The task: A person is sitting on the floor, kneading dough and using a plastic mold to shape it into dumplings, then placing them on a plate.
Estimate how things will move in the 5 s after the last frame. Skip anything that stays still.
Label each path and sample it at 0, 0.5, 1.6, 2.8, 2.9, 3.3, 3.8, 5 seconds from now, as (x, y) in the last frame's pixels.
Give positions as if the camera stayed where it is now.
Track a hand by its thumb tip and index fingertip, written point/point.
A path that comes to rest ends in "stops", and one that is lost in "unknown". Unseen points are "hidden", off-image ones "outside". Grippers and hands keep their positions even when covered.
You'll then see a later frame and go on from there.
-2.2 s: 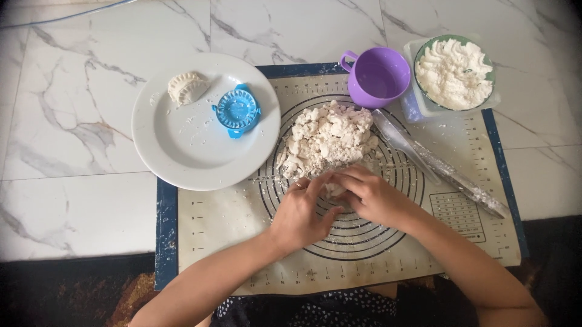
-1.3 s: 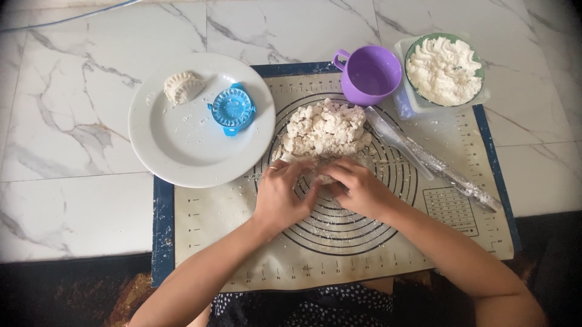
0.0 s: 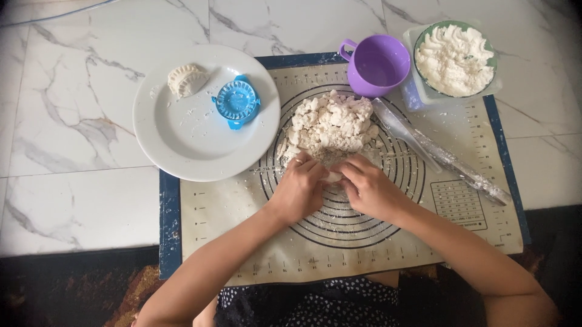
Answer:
small piece of white dough: (333, 177) (335, 174) (314, 150) (319, 181) (317, 182) (304, 194) (307, 204) (353, 189)
left hand: (328, 182)/(325, 178) (327, 181)/(323, 174) (308, 158)/(302, 148) (296, 168)/(299, 127) (296, 166)/(298, 126) (285, 165)/(302, 133) (279, 142)/(289, 123) (287, 144)/(293, 129)
right hand: (343, 177)/(336, 173) (344, 176)/(338, 170) (339, 145)/(337, 143) (325, 185)/(320, 174) (323, 186)/(317, 176) (313, 197)/(307, 192) (319, 206)/(309, 201) (370, 190)/(358, 185)

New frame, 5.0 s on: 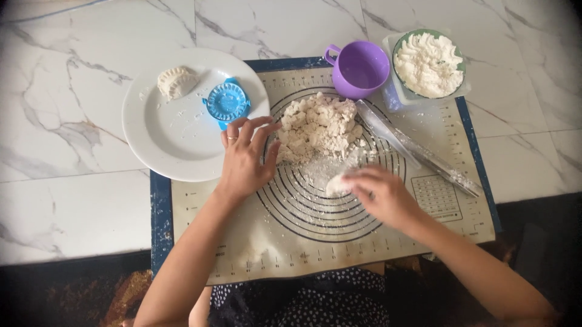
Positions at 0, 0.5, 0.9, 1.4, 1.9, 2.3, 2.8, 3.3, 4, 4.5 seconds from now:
small piece of white dough: (339, 184) (315, 182) (318, 183) (328, 182) (327, 178) (327, 180) (322, 184) (332, 185) (326, 178) (320, 186)
left hand: (276, 142)/(281, 127) (284, 149)/(289, 133) (316, 193)/(312, 165) (321, 193)/(318, 176) (323, 183)/(318, 181) (320, 185)/(319, 179) (326, 196)/(324, 175) (328, 186)/(325, 177) (315, 178)/(319, 174) (305, 201)/(309, 181)
right hand: (355, 185)/(344, 180) (329, 183)/(322, 179) (330, 189)/(321, 181) (335, 187)/(326, 173) (337, 180)/(324, 173) (340, 182)/(328, 177) (342, 193)/(329, 178) (342, 190)/(334, 178) (338, 176)/(327, 172) (338, 189)/(328, 177)

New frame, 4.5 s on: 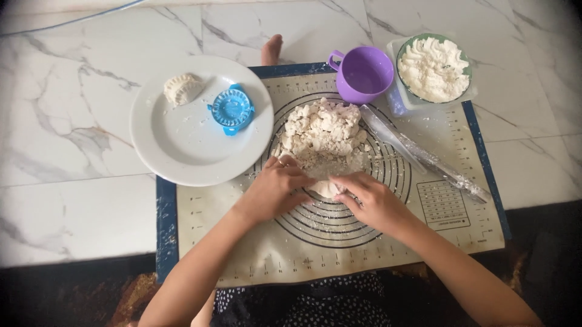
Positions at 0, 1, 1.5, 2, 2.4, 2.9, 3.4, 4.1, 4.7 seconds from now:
left hand: (310, 203)/(314, 183) (323, 203)/(320, 185) (316, 195)/(311, 181) (328, 200)/(318, 175) (330, 193)/(322, 177) (331, 186)/(319, 186) (333, 205)/(326, 188) (329, 201)/(323, 189) (326, 191)/(323, 191)
right hand: (343, 192)/(333, 179) (338, 204)/(337, 194) (343, 199)/(328, 188) (337, 199)/(321, 179) (335, 193)/(325, 179) (334, 188)/(325, 177) (339, 202)/(329, 186) (340, 201)/(330, 191) (340, 193)/(328, 185)

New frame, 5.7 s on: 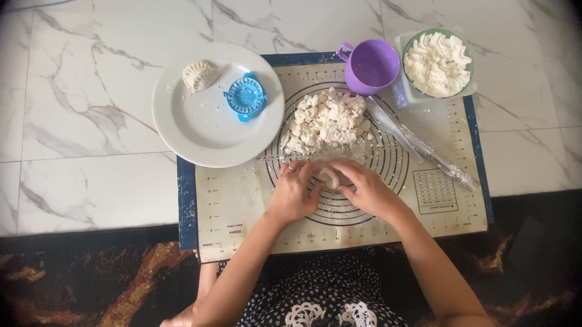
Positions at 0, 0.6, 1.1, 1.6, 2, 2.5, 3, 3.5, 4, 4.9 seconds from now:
left hand: (322, 186)/(320, 169) (322, 179)/(320, 164) (327, 182)/(320, 165) (326, 189)/(324, 174) (327, 180)/(322, 175) (326, 169)/(320, 173) (323, 174)/(319, 169) (324, 181)/(323, 170) (327, 172)/(321, 169) (328, 174)/(325, 160)
right hand: (339, 187)/(326, 165) (334, 177)/(320, 170) (338, 176)/(322, 169) (340, 189)/(330, 174) (337, 185)/(329, 172) (336, 177)/(329, 169) (337, 179)/(329, 170) (333, 179)/(326, 169) (336, 171)/(325, 167) (346, 187)/(339, 170)

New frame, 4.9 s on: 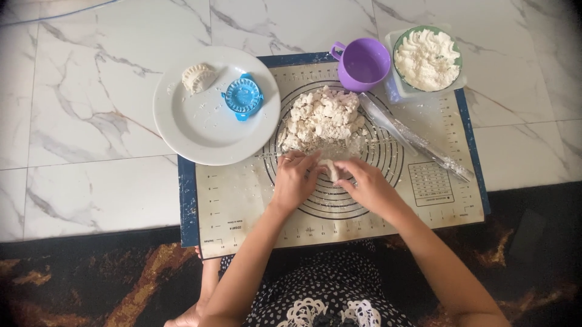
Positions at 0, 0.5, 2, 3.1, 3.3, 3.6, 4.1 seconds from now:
left hand: (324, 166)/(321, 153) (328, 175)/(321, 156) (324, 169)/(320, 151) (327, 176)/(324, 161) (327, 169)/(321, 155) (325, 171)/(322, 159) (324, 173)/(321, 165)
right hand: (342, 179)/(335, 163) (334, 174)/(330, 152) (333, 164)/(324, 159) (342, 172)/(339, 158) (341, 172)/(339, 161) (338, 173)/(333, 158) (336, 172)/(331, 165)

